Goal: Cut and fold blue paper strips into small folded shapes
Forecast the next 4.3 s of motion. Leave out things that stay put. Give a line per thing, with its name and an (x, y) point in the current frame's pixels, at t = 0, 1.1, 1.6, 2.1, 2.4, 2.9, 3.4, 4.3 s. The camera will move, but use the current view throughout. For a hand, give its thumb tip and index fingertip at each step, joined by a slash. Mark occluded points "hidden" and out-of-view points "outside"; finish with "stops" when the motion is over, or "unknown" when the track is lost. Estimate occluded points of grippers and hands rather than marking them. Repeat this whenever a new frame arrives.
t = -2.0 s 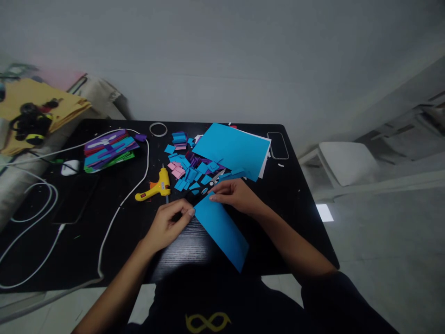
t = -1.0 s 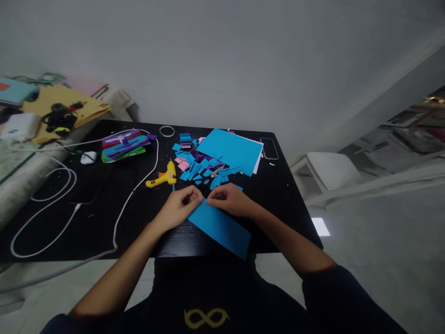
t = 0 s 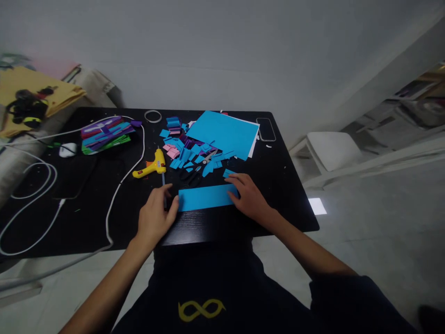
left hand: (179, 197)/(174, 185) (205, 205)/(210, 201) (207, 205)/(209, 200) (204, 207)/(207, 199) (194, 208)/(195, 198) (187, 206)/(188, 198) (188, 205)/(190, 198) outside
right hand: (230, 191)/(224, 181) (217, 203)/(214, 202) (217, 204)/(211, 193) (228, 199)/(222, 189) (229, 199)/(222, 189) (211, 197)/(203, 192) (219, 196)/(213, 191) (229, 195)/(224, 190)

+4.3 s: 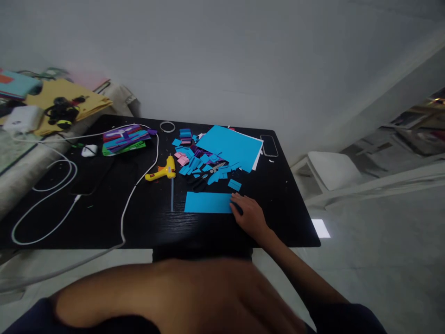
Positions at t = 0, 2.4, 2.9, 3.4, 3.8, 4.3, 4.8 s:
right hand: (232, 204)/(227, 199) (230, 207)/(226, 202) (231, 207)/(226, 202) (231, 207)/(226, 202) (230, 208)/(223, 200) (227, 209)/(217, 199) (233, 206)/(226, 199)

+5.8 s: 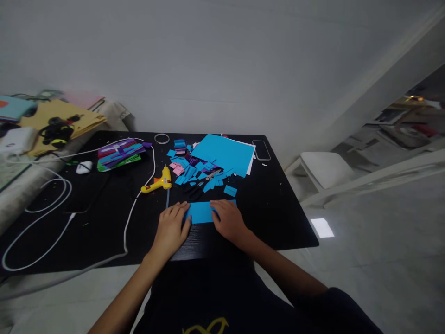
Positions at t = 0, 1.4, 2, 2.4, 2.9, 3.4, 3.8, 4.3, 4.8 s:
blue paper sheet with a center crease: (207, 212) (209, 213) (210, 214) (210, 216) (205, 203) (205, 171) (207, 184) (209, 185) (211, 184)
left hand: (189, 217)/(191, 206) (192, 220)/(191, 204) (193, 222)/(192, 206) (195, 223)/(191, 206) (186, 198)/(184, 193) (186, 166)/(183, 166) (189, 179)/(186, 177) (189, 181)/(180, 175) (194, 188)/(193, 180)
right hand: (212, 212)/(207, 205) (228, 225)/(223, 206) (227, 223)/(223, 208) (228, 215)/(225, 208) (227, 191)/(225, 187) (239, 149)/(230, 151) (226, 180)/(225, 178) (227, 179)/(235, 178) (226, 182)/(228, 181)

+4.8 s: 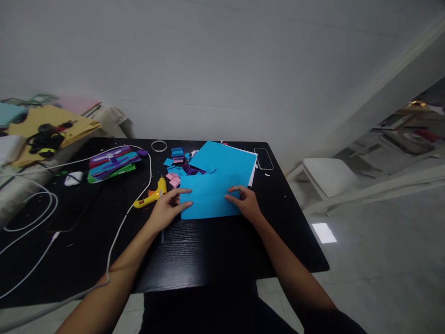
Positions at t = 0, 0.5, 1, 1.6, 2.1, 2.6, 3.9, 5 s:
blue paper sheet with a center crease: (211, 197) (209, 196) (211, 195) (220, 236) (202, 234) (205, 231) stops
left hand: (192, 202)/(191, 192) (190, 200)/(190, 193) (188, 198)/(188, 196) (200, 221)/(202, 222) (180, 221)/(179, 225) (193, 229)/(197, 220) (186, 238)/(188, 223) (187, 235)/(190, 222)
right hand: (226, 195)/(229, 193) (227, 196)/(229, 191) (229, 194)/(230, 190) (205, 225)/(199, 222) (229, 220)/(227, 223) (225, 221)/(219, 211) (227, 230)/(220, 218) (222, 213)/(225, 220)

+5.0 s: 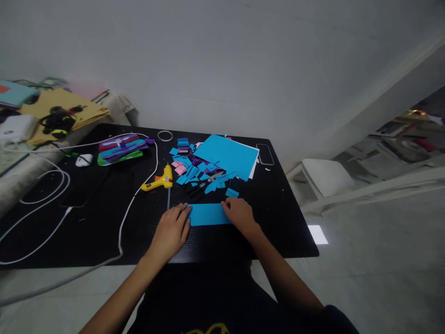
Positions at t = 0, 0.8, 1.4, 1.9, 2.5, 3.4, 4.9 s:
blue paper sheet with a center crease: (207, 214) (206, 218) (210, 225) (209, 225) (208, 225) (208, 226) (211, 223)
left hand: (189, 219)/(193, 208) (196, 220)/(199, 213) (213, 213)/(207, 221) (199, 211)/(193, 222) (181, 213)/(174, 226) (190, 218)/(182, 230) (209, 230)/(210, 212)
right hand: (223, 202)/(225, 209) (217, 211)/(219, 212) (219, 219)/(220, 217) (218, 220)/(220, 218) (219, 221)/(220, 217) (199, 213)/(203, 218) (238, 215)/(237, 216)

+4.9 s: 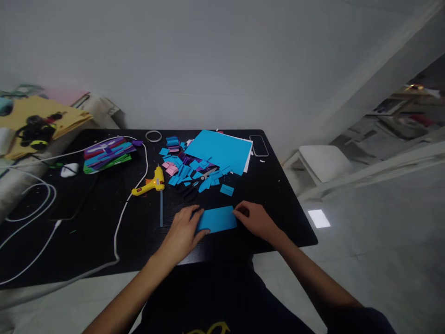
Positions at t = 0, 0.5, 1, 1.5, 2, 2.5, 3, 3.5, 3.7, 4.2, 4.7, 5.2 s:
blue paper sheet with a center crease: (208, 221) (203, 219) (202, 219) (202, 220) (200, 221) (200, 232) (206, 235) (210, 231) (208, 233) (210, 238) stops
left hand: (207, 229)/(206, 210) (204, 228)/(201, 215) (204, 227)/(199, 213) (202, 227)/(199, 214) (202, 227)/(197, 208) (210, 220)/(201, 223) (200, 205)/(205, 205) (195, 205)/(187, 194) (193, 210)/(187, 195) (203, 222)/(207, 205) (207, 224)/(207, 205) (208, 224)/(207, 205)
right hand: (234, 211)/(234, 212) (227, 213)/(227, 207) (219, 217)/(219, 209) (222, 213)/(221, 206) (219, 213)/(219, 205) (213, 203)/(216, 199) (210, 201)/(212, 198) (220, 195)/(218, 193) (220, 206)/(214, 197) (212, 215)/(207, 201) (216, 217)/(210, 203) (216, 217)/(211, 202)

